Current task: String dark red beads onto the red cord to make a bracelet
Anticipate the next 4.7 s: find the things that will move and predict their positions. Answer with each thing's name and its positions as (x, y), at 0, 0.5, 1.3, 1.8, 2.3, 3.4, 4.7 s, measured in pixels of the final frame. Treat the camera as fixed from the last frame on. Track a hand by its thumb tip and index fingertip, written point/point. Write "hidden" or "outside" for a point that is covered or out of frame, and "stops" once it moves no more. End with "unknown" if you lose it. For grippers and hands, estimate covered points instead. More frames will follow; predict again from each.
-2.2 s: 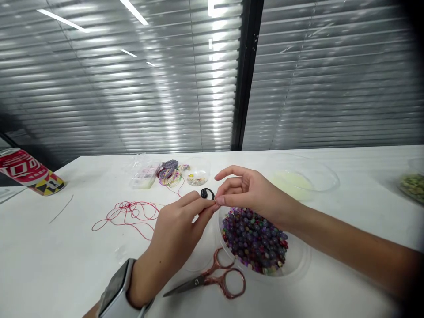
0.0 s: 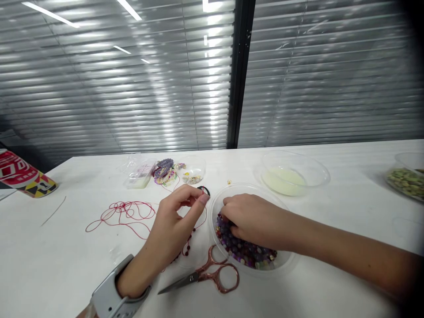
dark red bead: hidden (226, 215) (208, 201) (209, 204) (207, 205) (208, 205) hidden
left hand: (205, 196)/(206, 207) (207, 200)/(208, 211) (202, 205)/(196, 219) (205, 206)/(194, 224) (205, 208)/(196, 223) (209, 205)/(201, 223) (213, 202)/(210, 216)
right hand: (237, 224)/(237, 229) (236, 210)/(234, 220) (211, 201)/(210, 204) (213, 204)/(211, 207) (212, 206)/(209, 209) (221, 203)/(221, 213) (219, 200)/(214, 211)

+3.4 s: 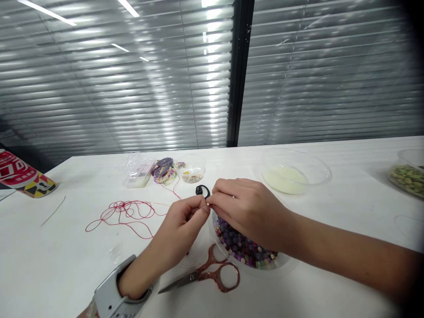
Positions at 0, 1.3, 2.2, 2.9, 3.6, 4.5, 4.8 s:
dark red bead: (208, 204) hidden (210, 196) (209, 198) hidden hidden hidden
left hand: (209, 204)/(201, 223) (212, 202)/(209, 216) (210, 200)/(210, 209) (210, 201)/(213, 204) (210, 198)/(215, 205) (210, 198)/(211, 207) (214, 202)/(217, 210)
right hand: (221, 203)/(220, 212) (218, 199)/(214, 211) (212, 194)/(201, 189) (211, 200)/(211, 204) (210, 199)/(212, 206) (228, 202)/(223, 209) (223, 213)/(225, 219)

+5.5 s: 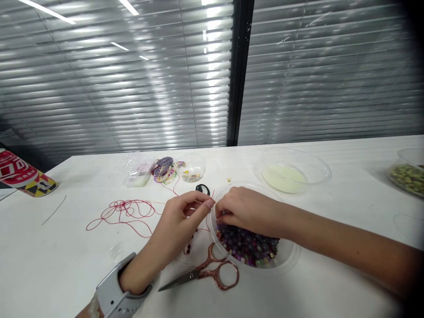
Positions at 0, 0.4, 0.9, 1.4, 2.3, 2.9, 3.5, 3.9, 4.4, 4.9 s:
dark red bead: hidden hidden (207, 191) (207, 190) (207, 193) (207, 193) (208, 193) (207, 195) (207, 198) (207, 201)
left hand: (213, 202)/(214, 211) (213, 202)/(215, 209) (202, 196)/(204, 209) (200, 198)/(200, 212) (199, 199)/(199, 213) (199, 201)/(199, 214) (202, 201)/(201, 213) (203, 202)/(203, 214) (205, 202)/(204, 216) (207, 202)/(205, 217)
right hand: (223, 218)/(225, 226) (226, 218)/(231, 224) (209, 196)/(211, 198) (208, 195)/(211, 194) (211, 197)/(211, 197) (210, 197)/(210, 197) (213, 196)/(211, 197) (214, 196)/(212, 198) (214, 201)/(212, 202) (212, 201)/(209, 206)

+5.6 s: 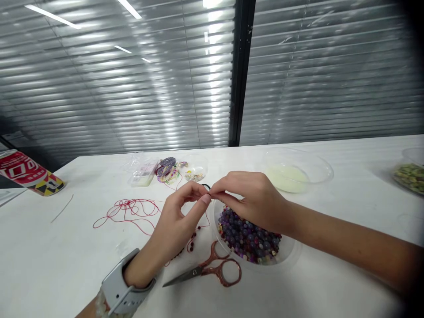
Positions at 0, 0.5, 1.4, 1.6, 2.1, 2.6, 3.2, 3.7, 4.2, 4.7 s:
left hand: (210, 193)/(212, 199) (206, 198)/(209, 203) (218, 205)/(219, 211) (219, 204)/(220, 210) (218, 205)/(219, 210) (217, 205)/(218, 210) (218, 204)/(217, 210) (217, 205)/(218, 211) (211, 196)/(210, 200) (216, 201)/(216, 207)
right hand: (216, 193)/(213, 198) (216, 194)/(213, 200) (236, 230)/(241, 239) (236, 230)/(239, 239) (233, 232)/(238, 239) (232, 233)/(235, 240) (230, 234)/(225, 239) (229, 236)/(228, 240) (238, 215)/(240, 222) (227, 228)/(229, 233)

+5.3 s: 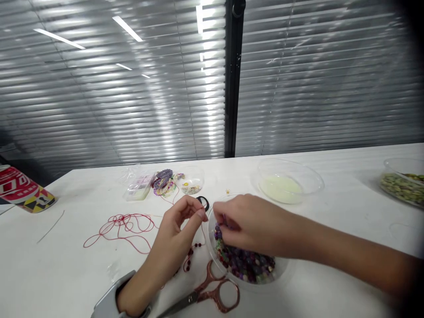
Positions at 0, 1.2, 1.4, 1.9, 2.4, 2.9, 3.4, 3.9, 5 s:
dark red bead: hidden (203, 204) (202, 208) (201, 209) (202, 210) (205, 212) (206, 214) (205, 214) hidden
left hand: (204, 208)/(204, 217) (196, 210)/(195, 223) (196, 209)/(195, 222) (196, 211)/(193, 224) (201, 211)/(198, 224) (201, 214)/(199, 223) (201, 218)/(201, 228) (203, 210)/(201, 225) (205, 207)/(204, 213)
right hand: (226, 229)/(229, 230) (204, 206)/(203, 211) (203, 210)/(203, 215) (204, 210)/(203, 216) (207, 213)/(205, 216) (211, 216)/(210, 219) (211, 216)/(208, 219) (210, 212)/(214, 223) (221, 216)/(221, 226)

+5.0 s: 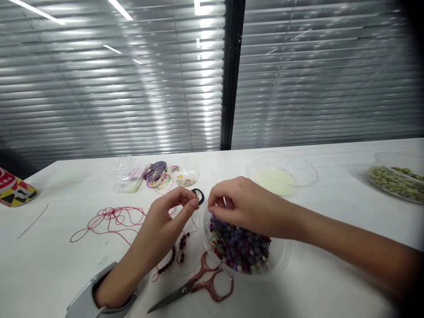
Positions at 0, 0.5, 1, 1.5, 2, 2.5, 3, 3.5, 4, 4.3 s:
red cord strung with dark red beads: (180, 249) (179, 249) (181, 248) (182, 248) (182, 248) (180, 250) (181, 250) (181, 250) (178, 254) (176, 257)
dark red bead: hidden hidden hidden hidden hidden hidden (215, 202) (209, 192) (205, 198) (204, 195)
right hand: (216, 209)/(216, 218) (232, 245)/(229, 249) (227, 238)/(230, 244) (228, 239)/(229, 243) (228, 240)/(228, 243) (227, 235)/(226, 243) (219, 203)/(220, 207) (212, 193)/(210, 197) (208, 198)/(206, 202) (208, 197)/(207, 202)

